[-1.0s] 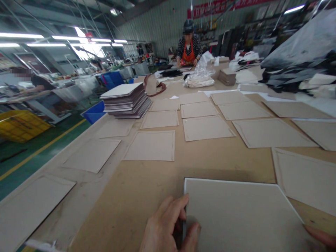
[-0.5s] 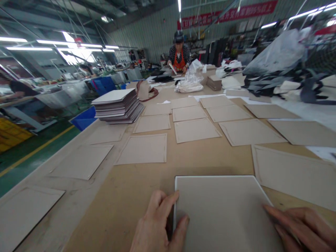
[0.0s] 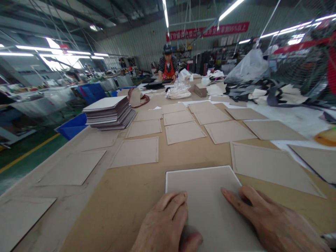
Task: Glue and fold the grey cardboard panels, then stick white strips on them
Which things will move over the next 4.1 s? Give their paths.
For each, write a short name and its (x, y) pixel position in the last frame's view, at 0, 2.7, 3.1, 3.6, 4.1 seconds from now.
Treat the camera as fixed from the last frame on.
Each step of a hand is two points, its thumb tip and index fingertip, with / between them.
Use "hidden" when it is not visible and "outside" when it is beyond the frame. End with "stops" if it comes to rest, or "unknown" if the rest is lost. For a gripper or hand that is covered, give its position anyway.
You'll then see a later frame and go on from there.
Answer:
grey cardboard panel with white border: (210, 210) (103, 215) (81, 239) (89, 219) (89, 219)
grey cardboard panel: (18, 220) (5, 241) outside (8, 176) (152, 164)
left hand: (195, 236)/(191, 207) outside outside outside (122, 197)/(138, 193)
right hand: (257, 215)/(224, 194) (110, 173)/(127, 157) (96, 189)/(108, 184) (85, 179)/(108, 163) (182, 165)/(192, 161)

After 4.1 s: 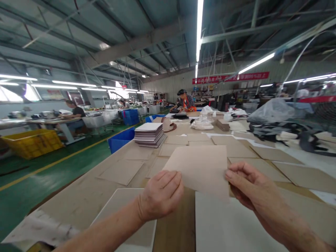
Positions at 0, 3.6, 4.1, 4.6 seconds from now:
grey cardboard panel: (198, 172) (233, 233) (234, 221) (238, 233)
right hand: (224, 170)/(227, 175) (285, 248)/(271, 227) unknown

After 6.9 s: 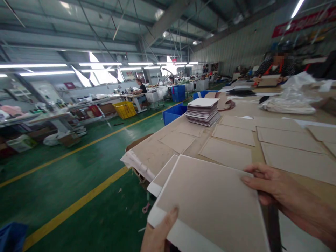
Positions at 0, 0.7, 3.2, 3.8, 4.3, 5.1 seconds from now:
grey cardboard panel: (210, 206) (180, 202) (179, 174) stops
grey cardboard panel: (178, 141) (178, 141) (182, 108) (279, 158) outside outside
left hand: (178, 209)/(174, 195) (159, 192)/(157, 188) (172, 124)/(178, 109) outside (304, 216)/(289, 186) (290, 236)/(286, 209)
right hand: (234, 177)/(238, 177) (209, 181)/(210, 180) unknown

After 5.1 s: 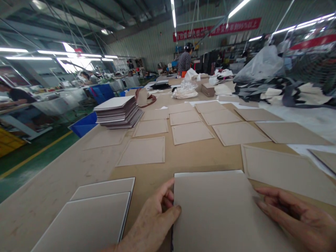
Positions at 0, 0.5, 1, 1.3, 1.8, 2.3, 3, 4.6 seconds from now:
grey cardboard panel: (218, 213) (216, 207) (217, 204) (215, 202) (215, 204) (216, 204) (221, 211) outside
left hand: (177, 209)/(179, 182) (176, 201)/(176, 179) (176, 200)/(178, 178) (176, 201)/(177, 177) (176, 200)/(178, 176) (177, 199)/(179, 177) (188, 233)/(196, 205) unknown

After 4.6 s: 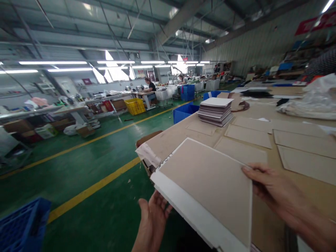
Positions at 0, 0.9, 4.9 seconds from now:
grey cardboard panel: (207, 189) (186, 194) (199, 127)
left hand: (140, 197)/(162, 188) (175, 198)/(173, 193) (210, 135)/(208, 137)
right hand: (238, 171)/(240, 175) (218, 182)/(221, 178) unknown

